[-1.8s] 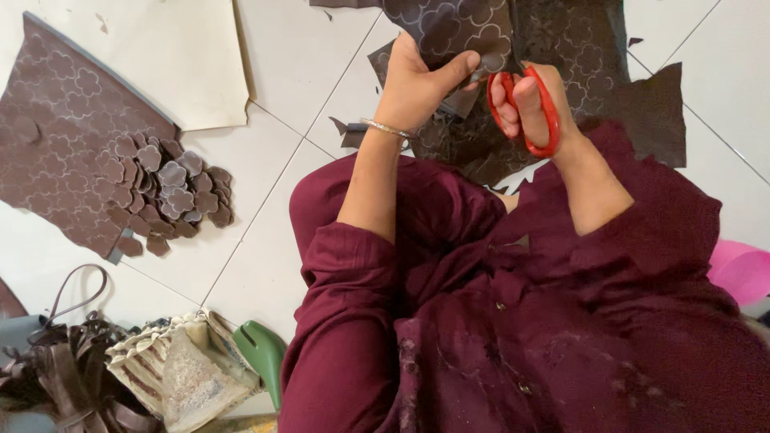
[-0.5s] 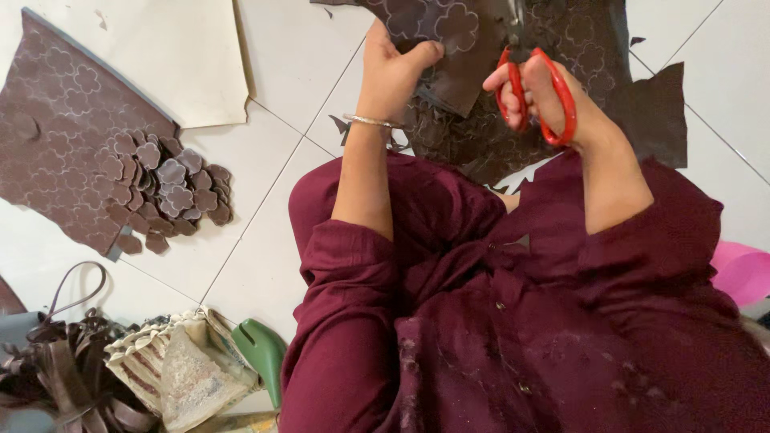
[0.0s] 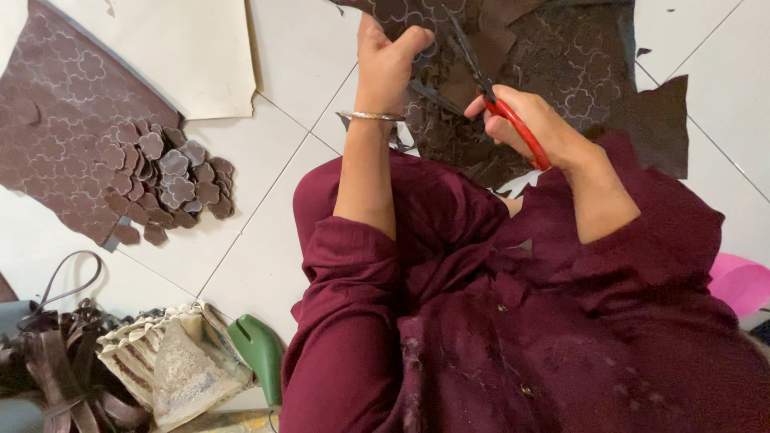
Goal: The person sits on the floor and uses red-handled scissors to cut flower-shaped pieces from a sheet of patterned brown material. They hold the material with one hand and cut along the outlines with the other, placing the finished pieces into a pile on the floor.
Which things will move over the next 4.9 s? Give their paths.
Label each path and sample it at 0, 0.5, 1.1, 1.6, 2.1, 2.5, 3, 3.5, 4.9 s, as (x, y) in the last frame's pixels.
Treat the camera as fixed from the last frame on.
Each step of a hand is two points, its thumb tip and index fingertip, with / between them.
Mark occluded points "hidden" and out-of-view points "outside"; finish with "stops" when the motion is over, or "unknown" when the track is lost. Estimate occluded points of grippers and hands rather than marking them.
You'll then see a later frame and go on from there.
red-handled scissors: (493, 99) (514, 74) (500, 83) (513, 76) (512, 76) (514, 69) (517, 62) (518, 65) (533, 71)
brown sheet with flower outlines: (407, 12) (438, 17) (390, 14) (427, 25) (418, 29) (416, 23) (413, 18) (412, 20) (438, 31)
left hand: (427, 34)/(409, 16) (404, 1)/(421, 21) outside (487, 10)/(492, 45) (479, 14)/(488, 34) (478, 12)/(486, 17) (477, 8)/(483, 9) (476, 9)/(481, 14) (504, 28)/(506, 67)
right hand: (480, 118)/(475, 116) (512, 85)/(493, 96) (499, 102)/(471, 97) (527, 98)/(489, 95) (520, 91)/(492, 103) (517, 92)/(498, 101) (516, 85)/(502, 95) (527, 85)/(502, 95) (566, 85)/(507, 97)

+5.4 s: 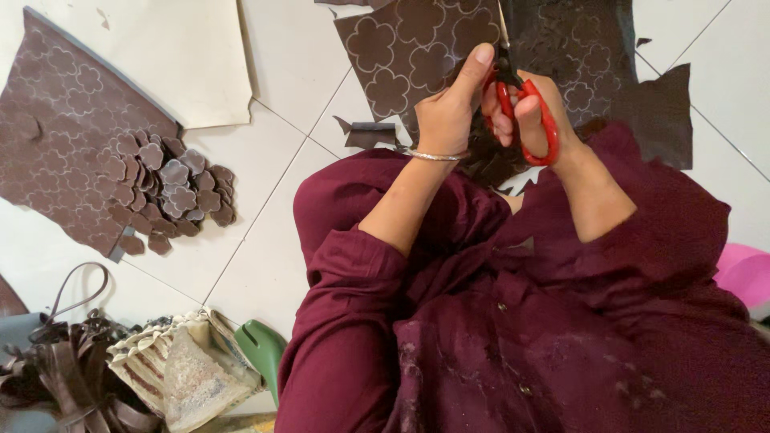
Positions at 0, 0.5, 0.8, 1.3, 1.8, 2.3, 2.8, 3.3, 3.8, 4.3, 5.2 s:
red-handled scissors: (510, 84) (515, 80) (518, 79) (520, 76) (518, 76) (553, 53) (588, 54) (582, 63) (582, 57) (486, 114) (508, 103)
brown sheet with flower outlines: (421, 48) (429, 45) (433, 43) (432, 43) (428, 44) (456, 48) (499, 50) (510, 72) (382, 30) (426, 36) (450, 59)
left hand: (481, 51)/(488, 65) (486, 52)/(495, 87) (493, 52)/(498, 95) (487, 53)/(492, 63) (481, 55)/(486, 58) (499, 77)/(499, 69) (442, 72)/(466, 73) (472, 109)/(463, 116) (405, 39)/(398, 33) (437, 49)/(429, 38) (430, 60)/(417, 23)
right hand: (535, 105)/(497, 114) (542, 99)/(502, 109) (547, 96)/(504, 109) (542, 91)/(509, 110) (537, 84)/(511, 115) (521, 63)/(523, 75) (550, 58)/(567, 58) (556, 62)/(568, 57) (560, 54)/(553, 49) (469, 131)/(468, 119) (492, 109)/(482, 114)

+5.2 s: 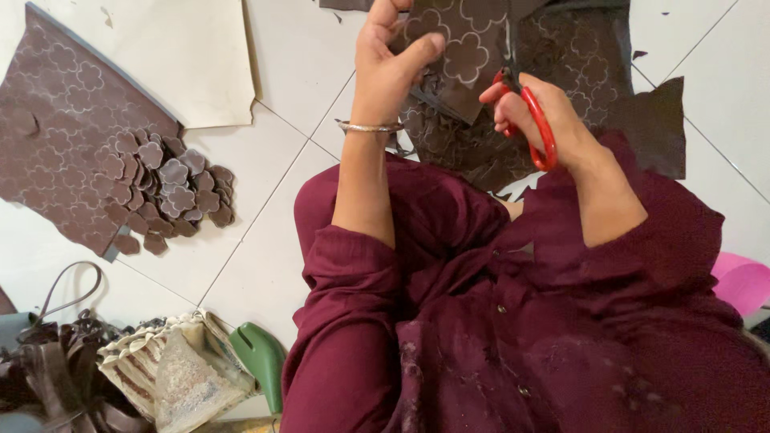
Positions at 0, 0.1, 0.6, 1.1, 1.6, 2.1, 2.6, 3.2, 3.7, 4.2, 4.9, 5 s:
red-handled scissors: (516, 87) (506, 95) (492, 111) (496, 104) (503, 93) (507, 90) (508, 91) (509, 94) (512, 94) (512, 93) stops
brown sheet with flower outlines: (457, 36) (444, 34) (450, 40) (457, 31) (463, 19) (462, 13) (462, 14) (473, 23) (485, 24) (491, 27) (505, 24) (505, 24)
left hand: (435, 37)/outside (426, 29)/(415, 4) (440, 44)/(434, 28) (459, 50)/(442, 16) (468, 37)/(449, 2) (467, 32)/outside (467, 33)/outside (478, 47)/outside (486, 57)/outside (489, 59)/outside (494, 67)/outside (497, 65)/outside
right hand: (500, 92)/(488, 99) (489, 107)/(484, 108) (476, 131)/(471, 120) (490, 121)/(479, 124) (498, 106)/(499, 123) (496, 102)/(503, 122) (495, 104)/(509, 124) (506, 103)/(509, 131) (518, 106)/(501, 126) (514, 102)/(500, 125) (520, 94)/(506, 123) (518, 93)/(508, 125)

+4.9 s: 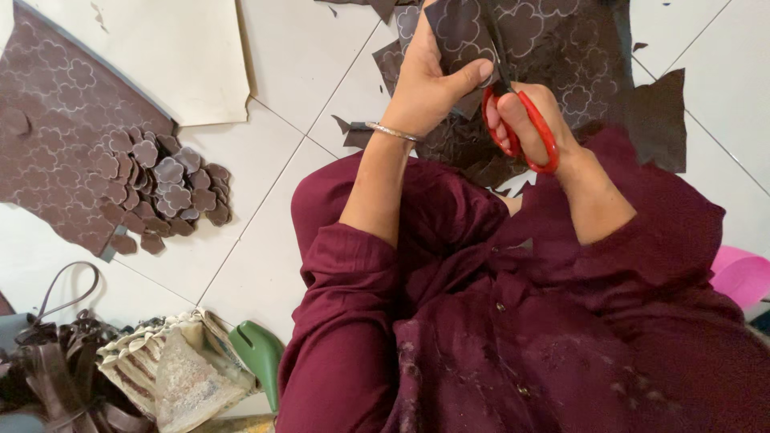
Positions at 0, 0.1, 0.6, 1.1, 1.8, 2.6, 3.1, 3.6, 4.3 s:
red-handled scissors: (507, 91) (507, 90) (508, 88) (510, 85) (526, 85) (508, 80) (512, 76) (519, 76) (531, 76)
brown sheet with flower outlines: (496, 26) (496, 27) (512, 29) (521, 30) hidden hidden hidden hidden hidden
small brown flower cutout: hidden hidden (462, 38) (460, 38) (440, 36) (456, 37) stops
left hand: (486, 69)/outside (488, 67)/outside (484, 76)/outside (484, 72)/outside (448, 34)/(445, 5) (469, 34)/outside (468, 29)/outside (469, 30)/outside (471, 38)/outside
right hand: (510, 97)/(498, 125) (509, 96)/(500, 126) (511, 92)/(499, 122) (513, 92)/(510, 127) (505, 101)/(509, 103) (492, 106)/(494, 101) (510, 99)/(506, 109) (514, 94)/(516, 108) (526, 96)/(537, 110)

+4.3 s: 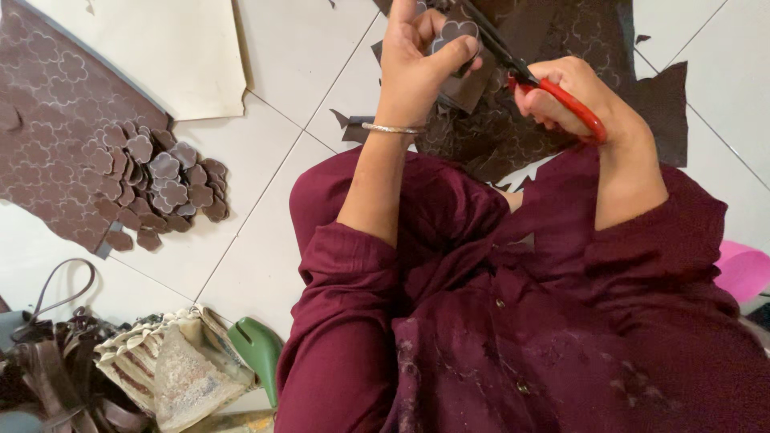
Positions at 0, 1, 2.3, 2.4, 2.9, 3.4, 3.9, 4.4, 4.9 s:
red-handled scissors: (528, 79) (531, 86) (522, 96) (524, 95) (512, 95) (520, 93) (529, 71) (538, 59) (508, 83)
small brown flower cutout: (457, 42) (452, 52) (454, 63) (454, 62) (455, 61) (452, 57) (470, 43) (475, 43) (465, 31)
left hand: (470, 41)/outside (465, 53)/outside (466, 69)/(445, 1) (465, 69)/(444, 3) (466, 70)/(445, 5) (460, 67)/(437, 7) (462, 48)/(460, 28) (479, 50)/(476, 37) (471, 38)/(461, 32)
right hand: (523, 99)/(534, 112) (532, 110)/(532, 124) (532, 120)/(531, 131) (531, 118)/(532, 131) (517, 112)/(510, 131) (520, 99)/(530, 131) (503, 86)/(502, 83) (517, 67)/(503, 65) (496, 92)/(478, 93)

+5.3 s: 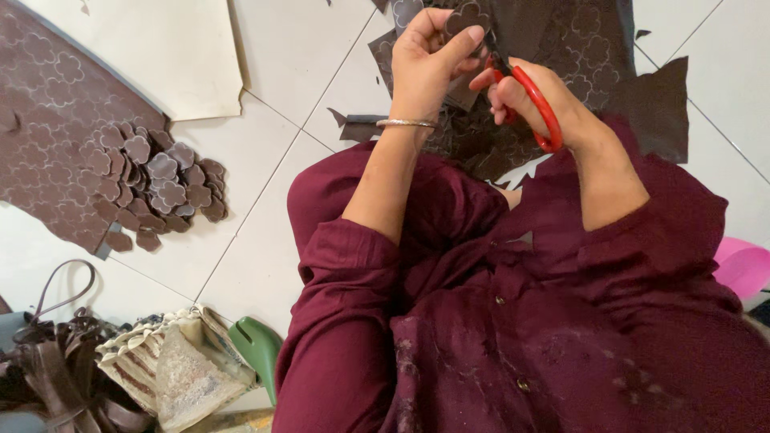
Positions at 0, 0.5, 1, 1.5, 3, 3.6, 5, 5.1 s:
small brown flower cutout: (468, 23) (469, 27) (464, 24) (462, 30) (458, 27) (448, 25) (454, 33) (453, 32)
left hand: (473, 30)/(465, 24) (474, 27)/(465, 24) (471, 24)/(462, 26) (472, 27)/(462, 33) (466, 36)/(458, 44) (460, 30)/(449, 24) (465, 33)/(463, 30) (465, 33)/(463, 30)
right hand: (504, 80)/(478, 89) (516, 72)/(484, 93) (526, 75)/(504, 106) (525, 81)/(496, 112) (519, 85)/(500, 108) (522, 83)/(502, 108) (529, 87)/(513, 120) (533, 91)/(512, 122)

